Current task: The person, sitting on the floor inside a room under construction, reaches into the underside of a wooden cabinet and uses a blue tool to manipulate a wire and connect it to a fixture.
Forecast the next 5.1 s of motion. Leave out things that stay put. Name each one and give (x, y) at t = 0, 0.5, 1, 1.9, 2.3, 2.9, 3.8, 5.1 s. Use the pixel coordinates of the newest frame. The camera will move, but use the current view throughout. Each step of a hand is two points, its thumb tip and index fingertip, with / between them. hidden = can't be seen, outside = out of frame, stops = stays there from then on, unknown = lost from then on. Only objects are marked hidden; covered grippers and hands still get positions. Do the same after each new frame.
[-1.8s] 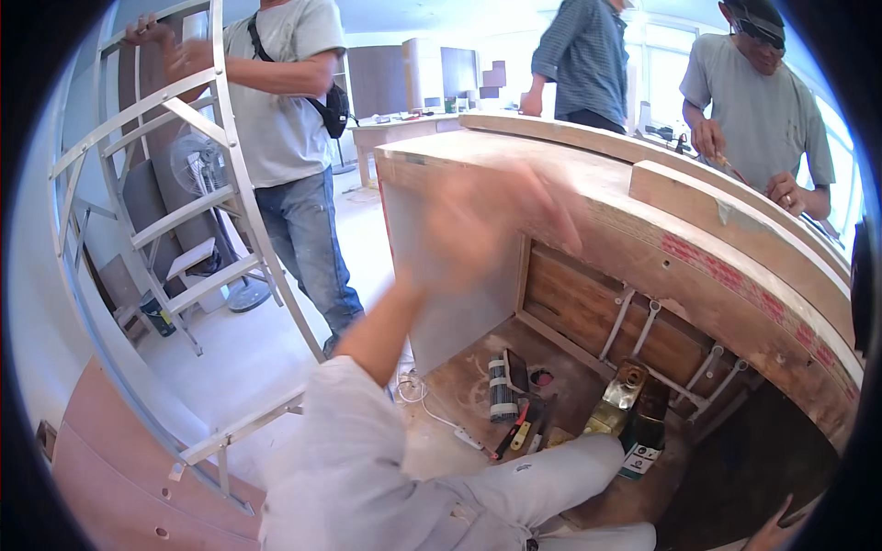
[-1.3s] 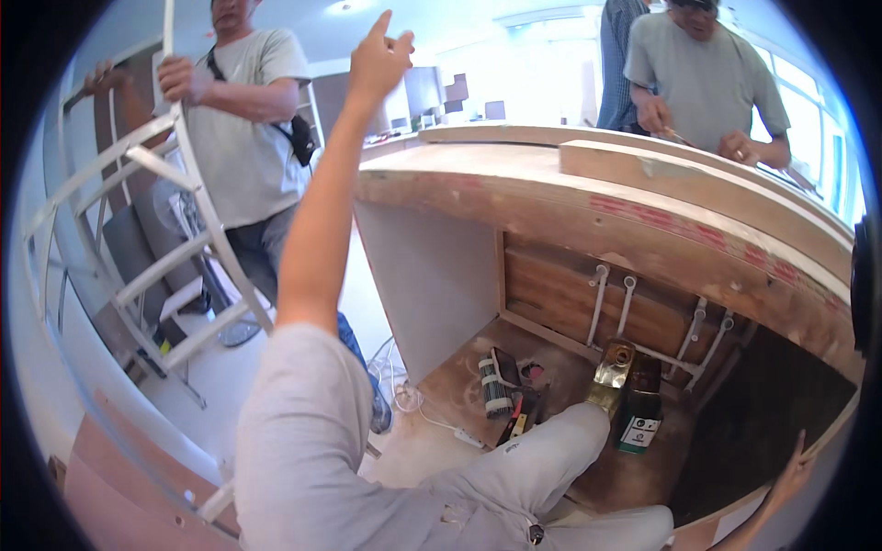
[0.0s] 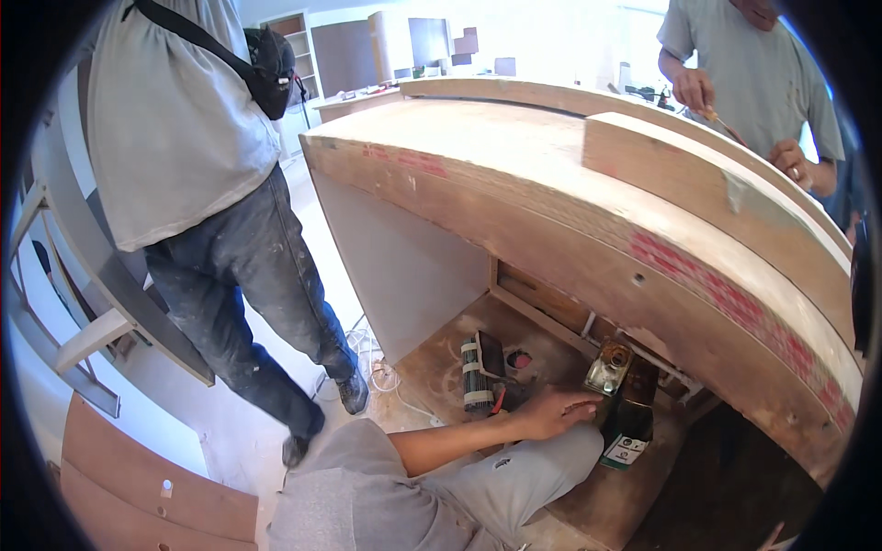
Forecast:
left hand: (589, 408)/(600, 394) (557, 385)/(564, 366) (540, 400)/(539, 384) (646, 473)/(659, 464) (655, 466)/(666, 458) (662, 463)/(669, 450) (810, 474)/(821, 448) unknown

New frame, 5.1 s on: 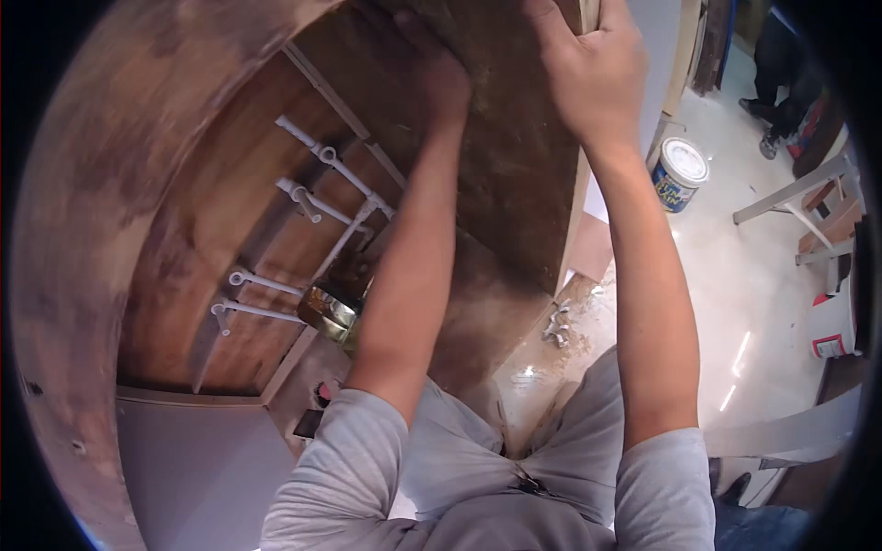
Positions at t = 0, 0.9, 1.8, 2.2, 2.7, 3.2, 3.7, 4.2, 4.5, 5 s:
left hand: (408, 12)/(369, 2) (314, 27)/(316, 22) (463, 151)/(437, 147) (512, 161)/(474, 141) (423, 121)/(408, 123) (460, 59)/(408, 38) (488, 55)/(431, 17) (491, 51)/(440, 19) (489, 50)/(435, 23) (493, 50)/(448, 22)
right hand: outside outside outside outside/(570, 4) stops

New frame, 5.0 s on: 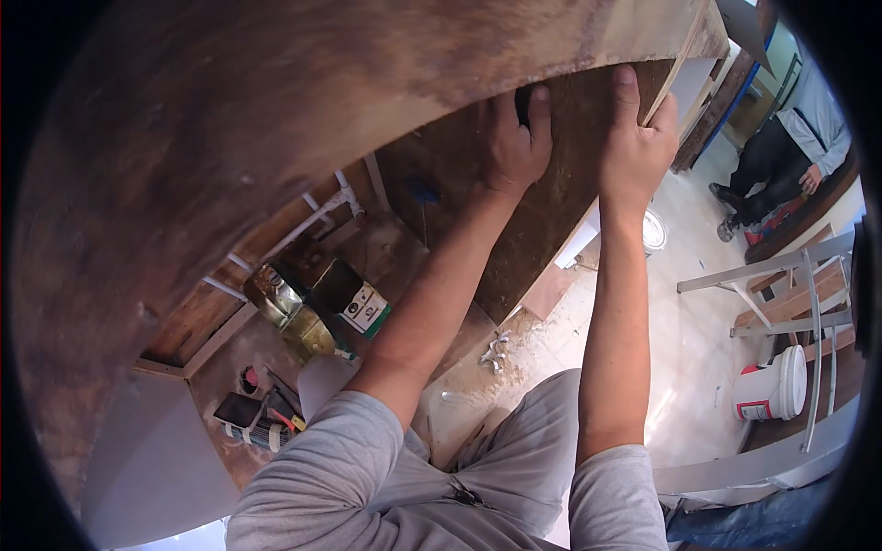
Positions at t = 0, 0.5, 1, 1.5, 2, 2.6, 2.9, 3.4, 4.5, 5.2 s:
left hand: (544, 93)/(515, 53) (547, 95)/(522, 51) (552, 97)/(522, 56) (533, 86)/(514, 61) (494, 49)/(497, 41) (505, 50)/(494, 41) (505, 60)/(490, 43) (503, 59)/(497, 49) (505, 66)/(506, 54) (504, 74)/(493, 54)

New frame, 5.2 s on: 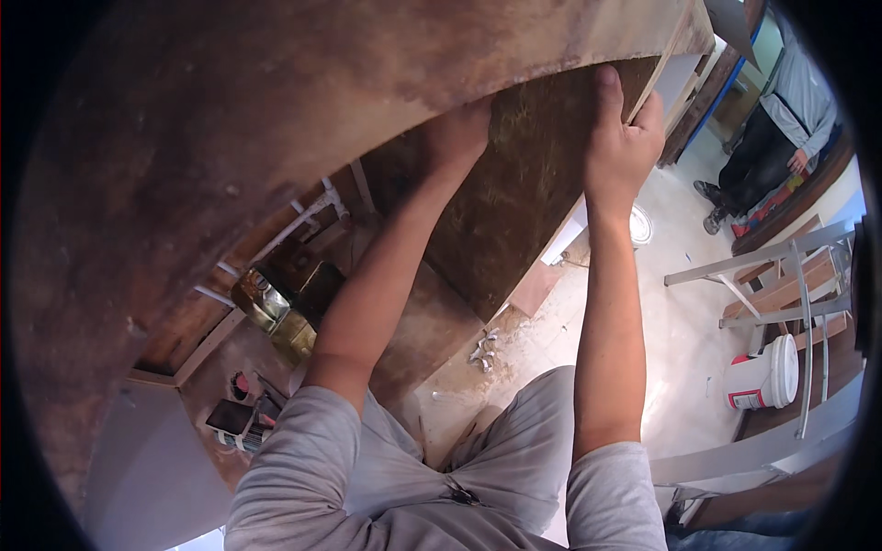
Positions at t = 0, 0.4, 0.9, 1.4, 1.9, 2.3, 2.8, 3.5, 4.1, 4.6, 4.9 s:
left hand: (489, 72)/(478, 53) (496, 54)/(489, 44) (540, 286)/(546, 275) (475, 61)/(447, 32) (505, 103)/(493, 66) (459, 65)/(469, 53) (474, 60)/(481, 53) (315, 40)/(305, 31) (538, 113)/(507, 55) (502, 82)/(484, 50) (484, 67)/(478, 54)
right hand: (602, 67)/(615, 81) (600, 66)/(612, 83) (597, 66)/(612, 84) (600, 69)/(612, 86) (600, 69)/(612, 85) (601, 68)/(613, 85) (600, 67)/(614, 85) (574, 46)/(590, 66) (597, 67)/(613, 86) stops

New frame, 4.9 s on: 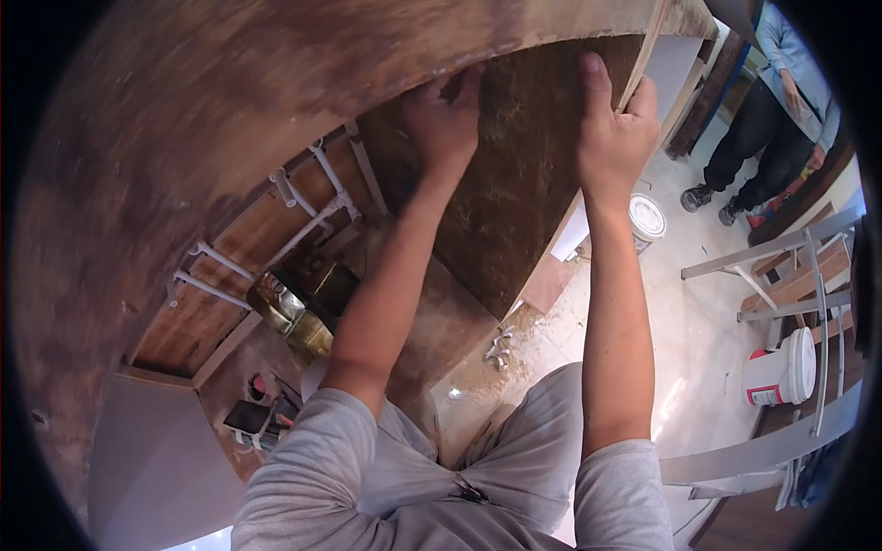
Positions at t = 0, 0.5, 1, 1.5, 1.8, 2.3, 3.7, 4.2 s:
left hand: (478, 64)/(472, 52) (354, 44)/(334, 36) (495, 61)/(487, 46) (397, 97)/(400, 103) (536, 161)/(511, 116) (536, 164)/(508, 109) (529, 122)/(526, 116) (557, 153)/(530, 104)

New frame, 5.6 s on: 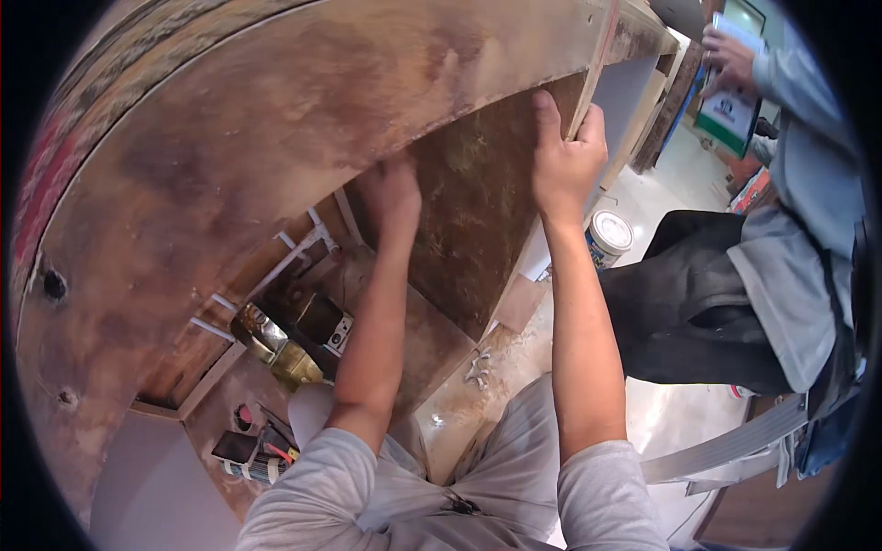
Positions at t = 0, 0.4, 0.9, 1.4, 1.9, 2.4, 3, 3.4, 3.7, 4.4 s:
left hand: (399, 134)/(403, 144) (530, 207)/(484, 150) (509, 203)/(471, 150) (521, 199)/(496, 148) (484, 140)/(478, 134) (455, 187)/(456, 212) (491, 196)/(452, 144) (511, 206)/(464, 144) (511, 202)/(459, 142) (459, 169)/(421, 138)

